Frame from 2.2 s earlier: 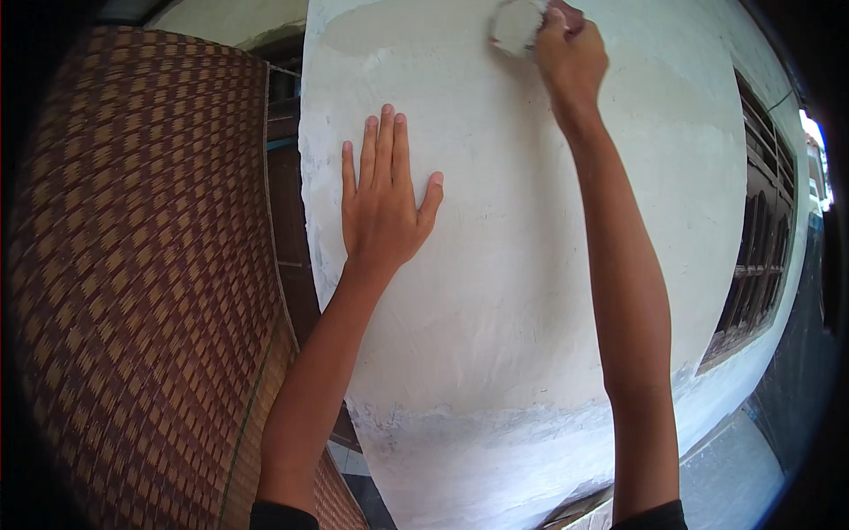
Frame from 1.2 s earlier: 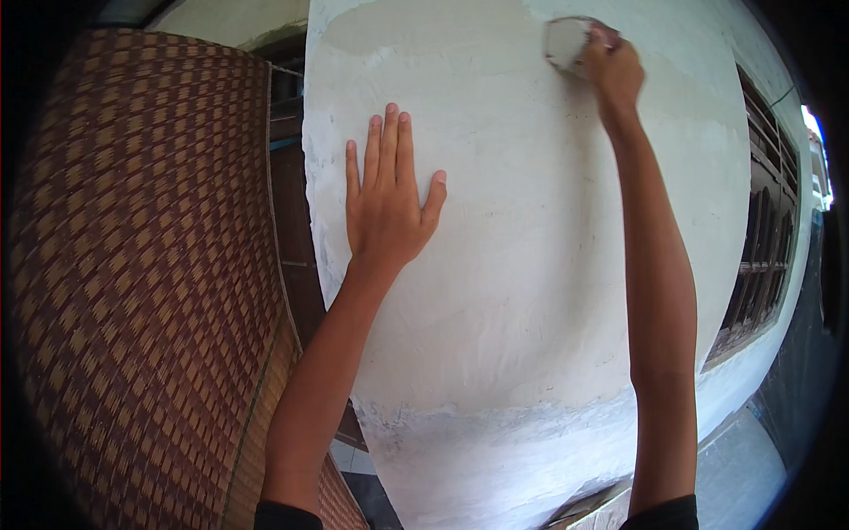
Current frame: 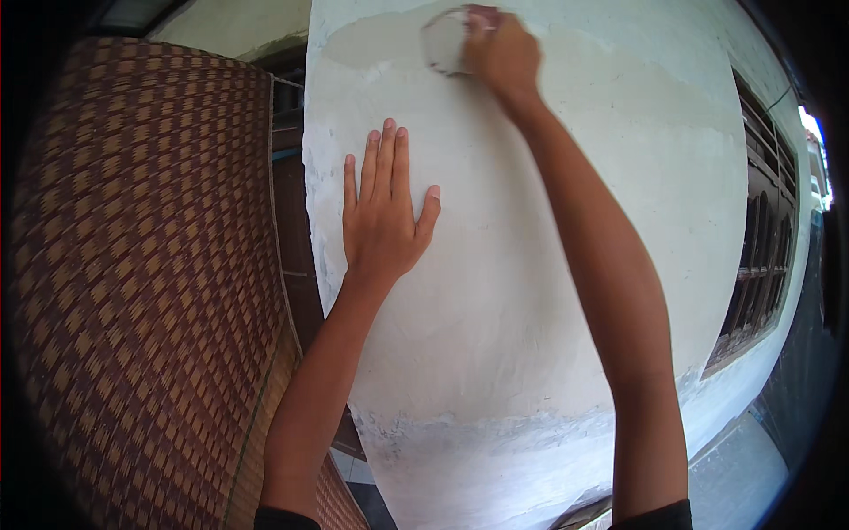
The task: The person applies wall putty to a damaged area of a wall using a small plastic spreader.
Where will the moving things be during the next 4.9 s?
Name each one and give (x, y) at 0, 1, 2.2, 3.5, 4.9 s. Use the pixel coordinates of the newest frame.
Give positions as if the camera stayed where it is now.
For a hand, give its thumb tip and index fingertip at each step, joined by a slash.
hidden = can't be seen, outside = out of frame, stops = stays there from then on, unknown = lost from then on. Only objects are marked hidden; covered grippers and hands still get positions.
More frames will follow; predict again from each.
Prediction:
small reddish plastic putty spreader: (456, 40) (529, 40) (488, 44) (622, 110) (659, 474)
right hand: (478, 17)/(494, 22) (551, 26)/(548, 34) (509, 22)/(521, 27) (647, 100)/(634, 104) (670, 467)/(662, 465)

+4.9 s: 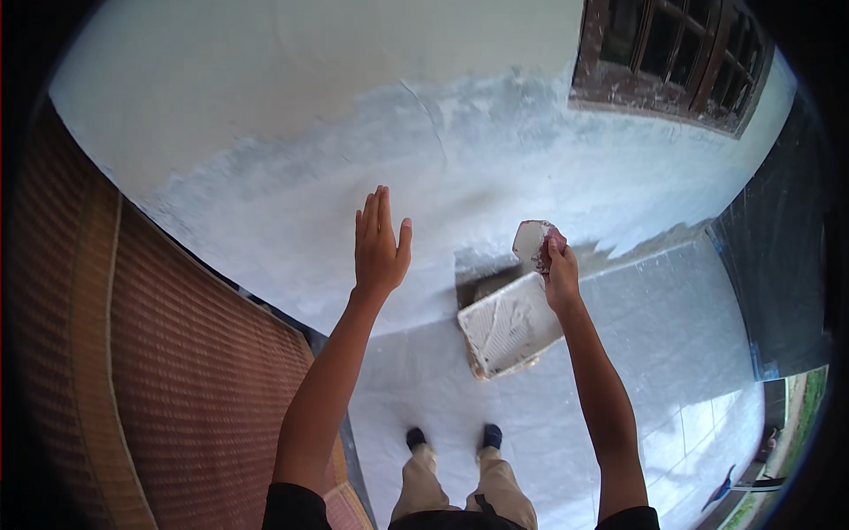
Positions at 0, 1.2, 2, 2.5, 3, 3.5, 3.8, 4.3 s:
small reddish plastic putty spreader: (537, 245) (494, 300) (489, 350) (496, 354) (497, 344) (490, 357) (493, 361) (515, 329)
left hand: (405, 222)/(383, 188) (476, 359)/(462, 351) (470, 359)/(469, 353) (471, 359)/(469, 354) (472, 361)/(470, 356) (471, 362)/(469, 357) (473, 360)/(472, 356) (472, 326)/(467, 314)
right hand: (551, 238)/(544, 234) (502, 303)/(499, 301) (490, 348)/(493, 348) (498, 346)/(498, 348) (500, 341)/(501, 337) (494, 351)/(496, 349) (498, 351)/(496, 353) (523, 321)/(513, 316)

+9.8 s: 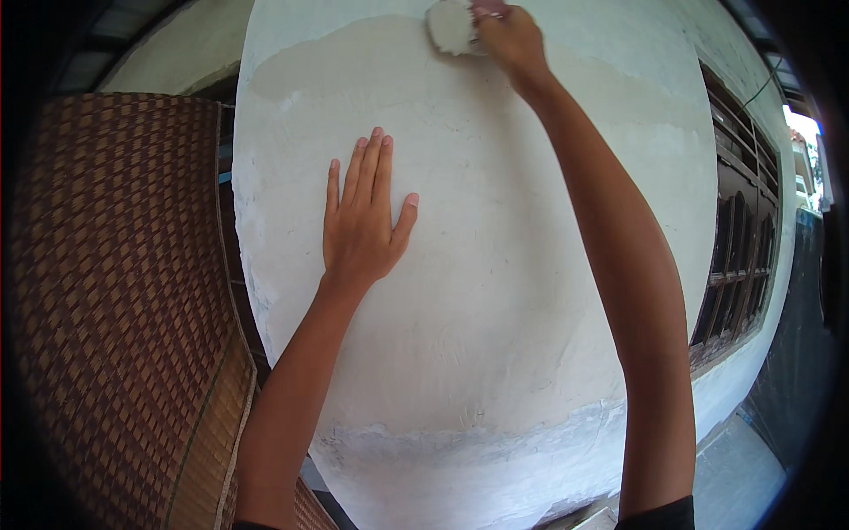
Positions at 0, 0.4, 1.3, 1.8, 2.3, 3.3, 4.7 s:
small reddish plastic putty spreader: (462, 26) (555, 38) (582, 61) (590, 47) (567, 40) (574, 46) (552, 49)
right hand: (489, 10)/(492, 20) (564, 33)/(561, 39) (587, 55)/(596, 64) (585, 33)/(593, 48) (576, 33)/(581, 45) (581, 41)/(578, 46) (556, 39)/(565, 54)

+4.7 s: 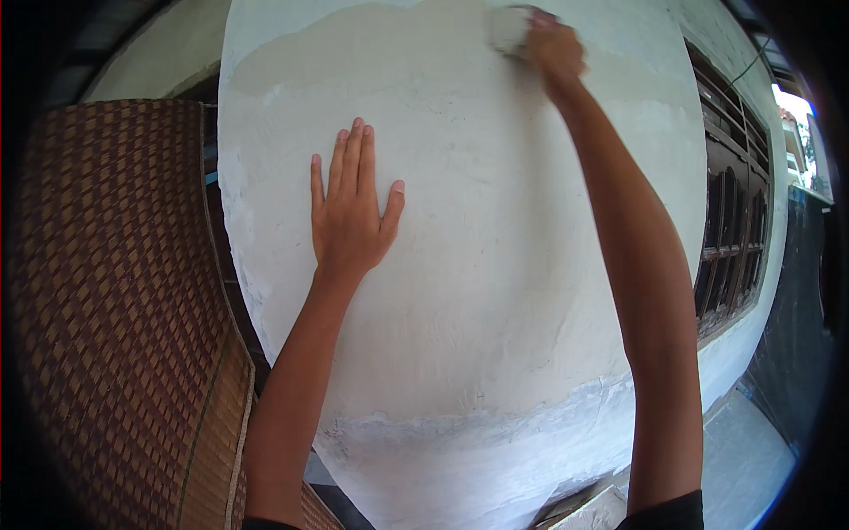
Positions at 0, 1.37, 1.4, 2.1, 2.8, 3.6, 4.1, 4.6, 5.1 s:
small reddish plastic putty spreader: (517, 30) (431, 21) (440, 22) (561, 35) (477, 24) (556, 32) (563, 41) (588, 50) (531, 46)
right hand: (520, 21)/(531, 34) outside/(484, 3) outside/(491, 6) (564, 21)/(557, 33) (516, 8)/(517, 15) (566, 21)/(569, 34) (572, 31)/(581, 39) (591, 44)/(602, 53) (542, 46)/(558, 48)

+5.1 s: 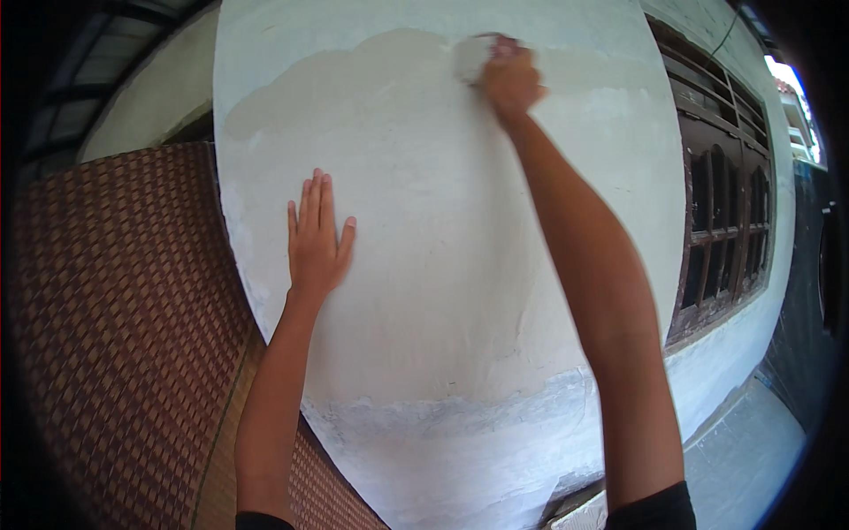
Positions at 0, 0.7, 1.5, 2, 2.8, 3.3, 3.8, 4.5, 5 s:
small reddish plastic putty spreader: (483, 58) (611, 220) (638, 484) (615, 514) (596, 522) outside outside outside (608, 509)
left hand: (345, 219)/(324, 177) (441, 268)/(427, 228) (553, 486)/(552, 471) outside outside outside outside outside (561, 499)/(556, 489)
right hand: (491, 57)/(510, 55) (624, 220)/(615, 222) (644, 480)/(642, 479) (620, 512)/(622, 509) (600, 526)/(595, 523) outside outside outside (614, 503)/(602, 500)

